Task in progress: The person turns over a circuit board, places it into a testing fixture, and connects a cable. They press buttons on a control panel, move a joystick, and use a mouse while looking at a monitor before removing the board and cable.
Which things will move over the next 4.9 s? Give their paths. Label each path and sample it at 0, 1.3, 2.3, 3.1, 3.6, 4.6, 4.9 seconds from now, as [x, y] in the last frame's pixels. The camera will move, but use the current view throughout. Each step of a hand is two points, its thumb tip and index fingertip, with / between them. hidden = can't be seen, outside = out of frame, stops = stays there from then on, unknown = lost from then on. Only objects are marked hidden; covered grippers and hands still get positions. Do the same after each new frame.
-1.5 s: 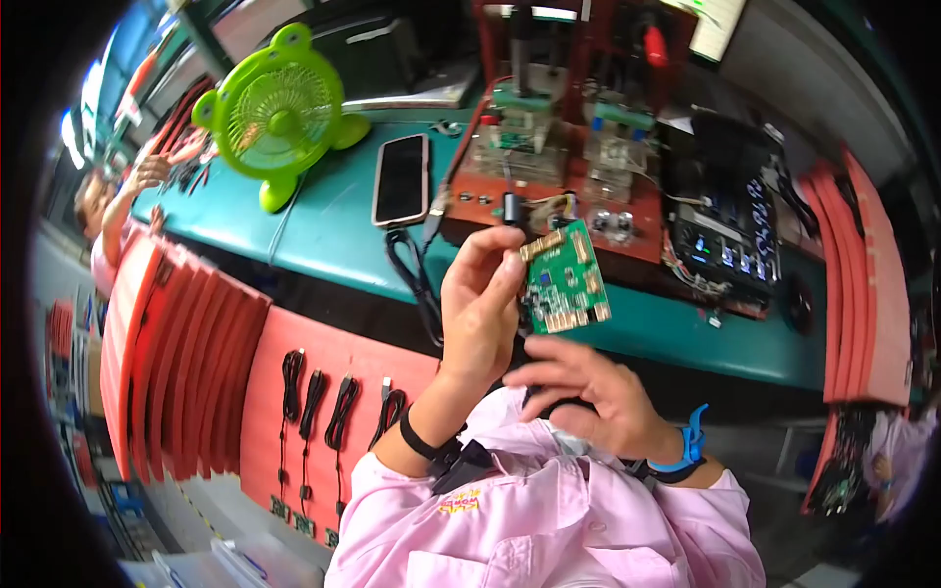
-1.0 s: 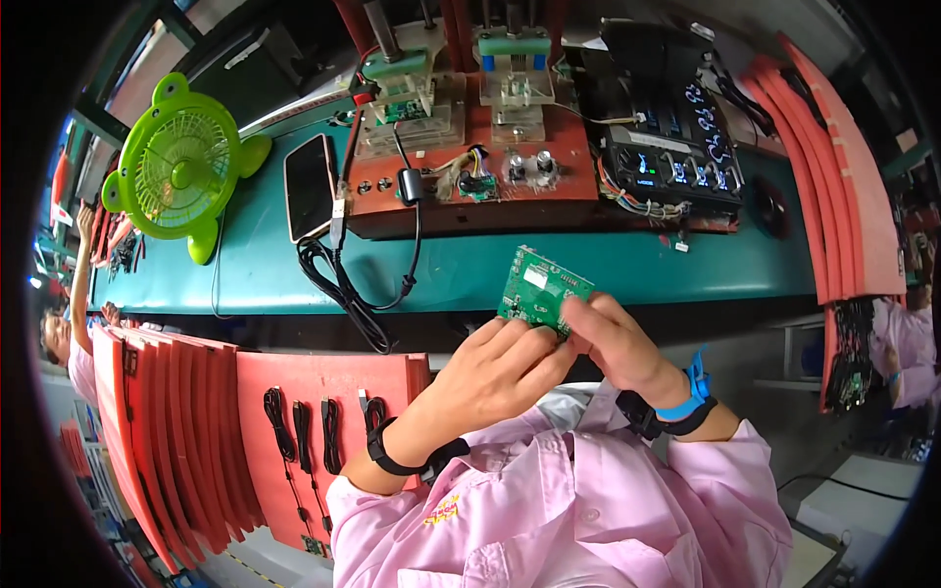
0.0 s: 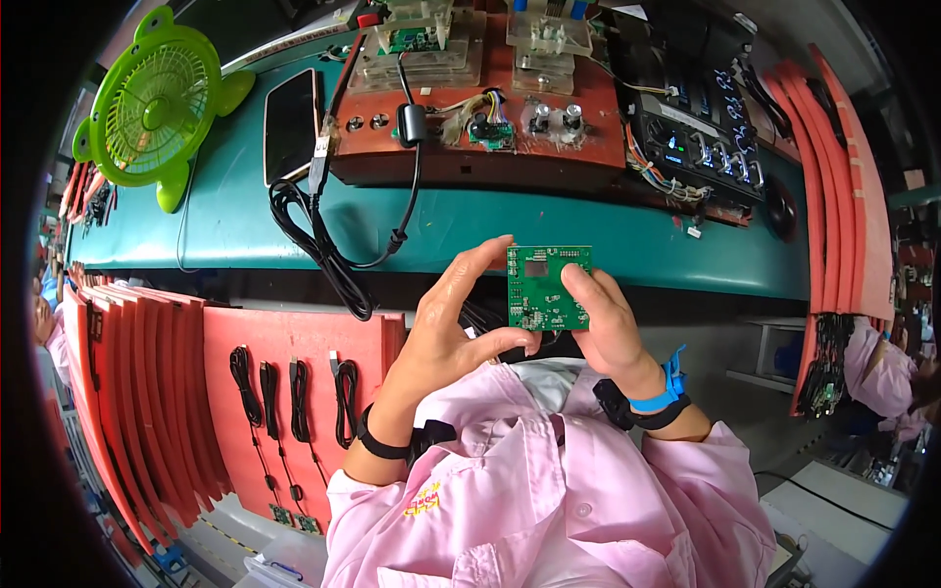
green circuit board with black cable: [548, 287] [550, 333] [529, 311] [527, 316] [515, 324] stops
left hand: [536, 342]/[506, 238] [528, 325]/[551, 292] [528, 345]/[524, 285] [525, 344]/[530, 290] [525, 355]/[514, 294] [524, 349]/[521, 297] [523, 347]/[522, 301]
right hand: [568, 266]/[528, 265] [565, 304]/[544, 300] [566, 327]/[544, 305] [561, 335]/[546, 319] [556, 342]/[534, 332] [558, 341]/[542, 325] [559, 336]/[544, 322]

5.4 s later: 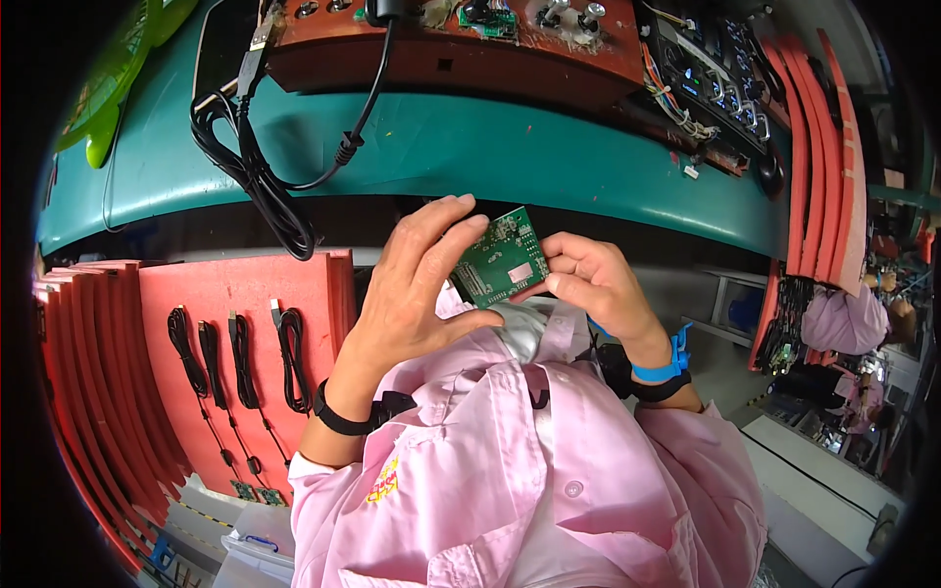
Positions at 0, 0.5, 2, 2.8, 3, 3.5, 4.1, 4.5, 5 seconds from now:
green circuit board with black cable: [500, 259] [484, 271] [472, 262] [332, 304] [155, 304] hidden hidden hidden [63, 210]
left hand: [502, 311]/[486, 223] [481, 315]/[461, 242] [475, 314]/[449, 229] [374, 340]/[277, 277] [230, 317]/[122, 287] [85, 238]/[71, 252] [143, 134]/[155, 114] [169, 132]/[176, 124] [147, 123]/[144, 149]
right hand: [547, 282]/[523, 264] [526, 284]/[506, 269] [512, 276]/[493, 264] [402, 302]/[376, 286] [185, 282]/[183, 285] unknown

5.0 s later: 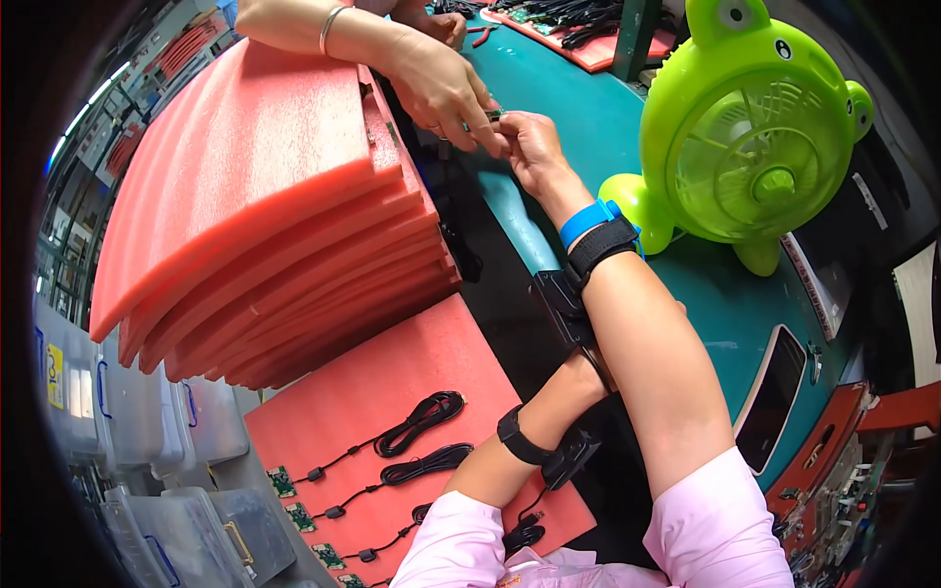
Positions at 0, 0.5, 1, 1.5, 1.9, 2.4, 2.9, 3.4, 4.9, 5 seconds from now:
green circuit board with black cable: [493, 116] [487, 104] [489, 105] [479, 113] [473, 110] hidden hidden hidden hidden hidden
left hand: [694, 340]/[659, 337] [696, 342]/[662, 337] [683, 330]/[672, 332] [697, 344]/[668, 338] [696, 345]/[657, 337] [684, 324]/[648, 324] [677, 304]/[651, 303] [663, 287]/[637, 284] [777, 531]/[796, 516] [770, 532]/[791, 519]
right hand: [500, 117]/[489, 118] [502, 121]/[501, 123] [502, 120]/[489, 116] [500, 125]/[484, 118] [495, 117]/[476, 112] [485, 152]/[480, 160] [415, 240]/[429, 243] outside outside outside

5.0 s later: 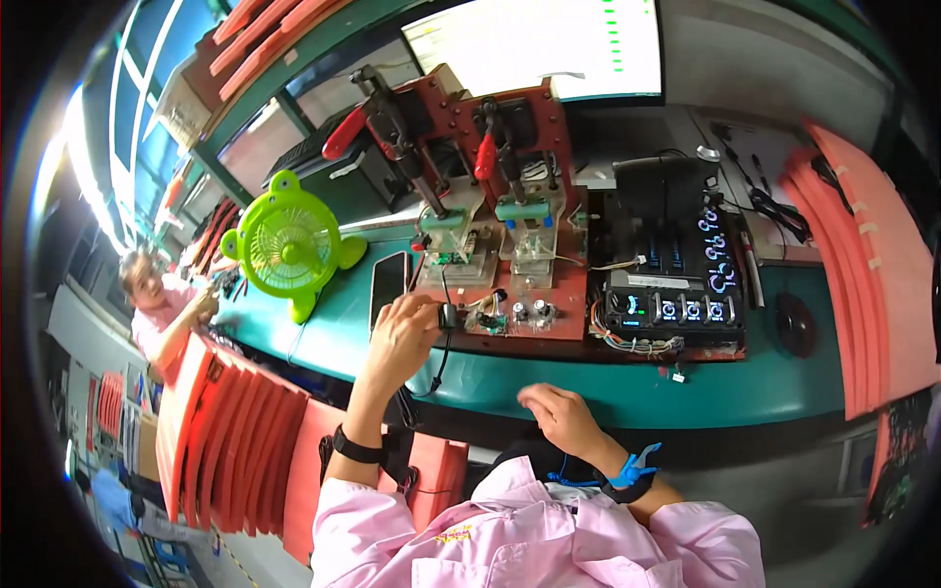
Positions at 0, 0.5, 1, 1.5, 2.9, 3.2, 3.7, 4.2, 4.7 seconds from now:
left hand: [433, 331]/[437, 309] [422, 311]/[424, 303] [535, 423]/[526, 418] [569, 407]/[557, 407] [404, 347]/[392, 351] [413, 303]/[403, 301] [421, 312]/[424, 298] [429, 304]/[421, 302] [436, 311]/[434, 308]
right hand: [524, 401]/[533, 408] [515, 425]/[538, 418] [744, 297]/[743, 287] [719, 259]/[716, 242] [479, 385]/[483, 383] stops

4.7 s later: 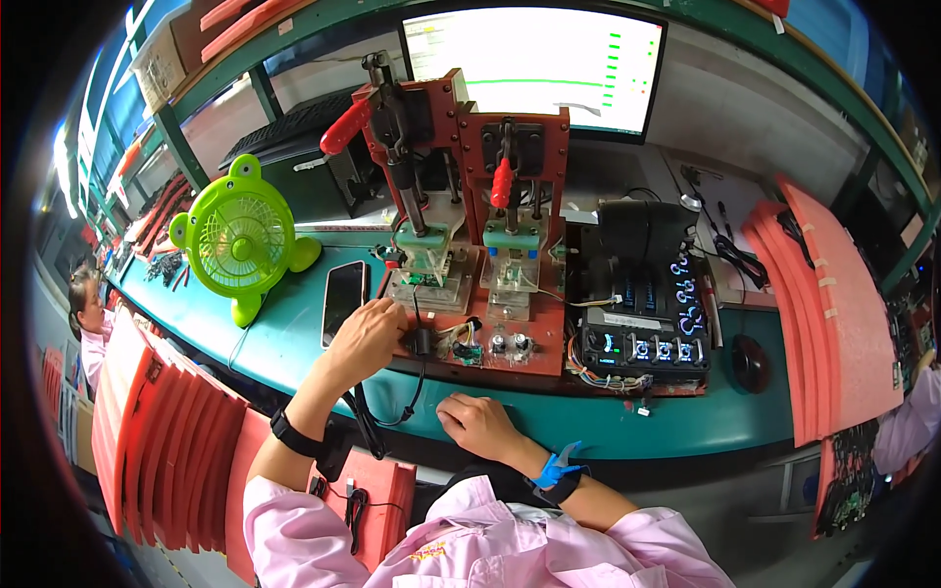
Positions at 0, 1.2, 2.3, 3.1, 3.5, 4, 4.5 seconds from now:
left hand: [401, 333]/[399, 330] [406, 362]/[403, 337] [408, 374]/[431, 340] [465, 357]/[464, 346] [469, 359]/[466, 346] [464, 360]/[456, 331] [455, 366]/[430, 325]
right hand: [442, 417]/[445, 413] [444, 413]/[446, 411] [441, 396]/[440, 341] [473, 411]/[472, 404] [474, 412]/[471, 407] [474, 403]/[469, 388] [480, 391]/[475, 351]

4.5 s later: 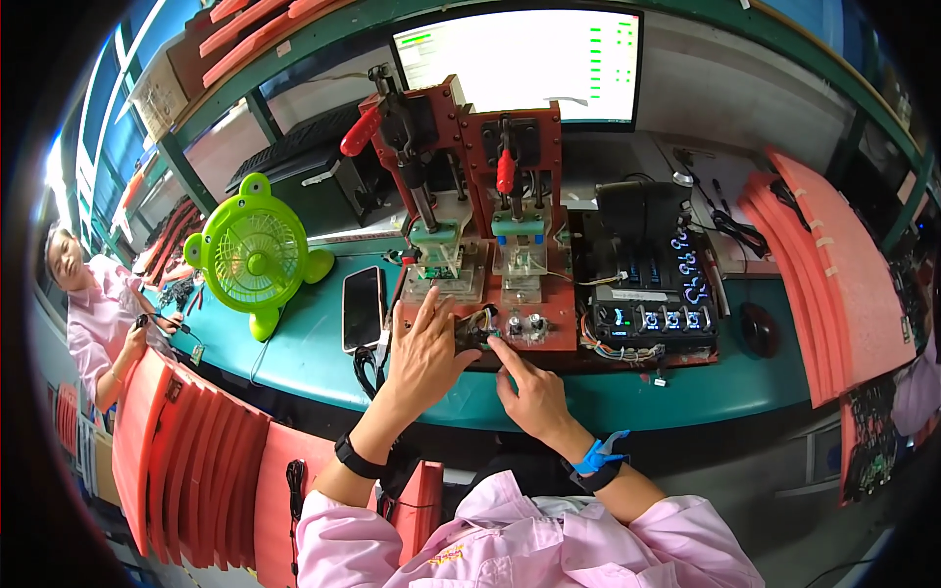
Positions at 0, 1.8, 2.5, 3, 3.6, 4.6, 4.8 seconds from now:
left hand: [476, 354]/[449, 316] [545, 364]/[546, 310] [530, 354]/[535, 323] [529, 325]/[530, 315] [519, 326]/[529, 314] [599, 419]/[577, 420] [602, 418]/[581, 419]
right hand: [502, 376]/[494, 337] [512, 404]/[511, 400] [512, 405]/[509, 400] [512, 406]/[509, 399] [510, 412]/[507, 408] [626, 330]/[639, 321] [623, 328]/[633, 316]

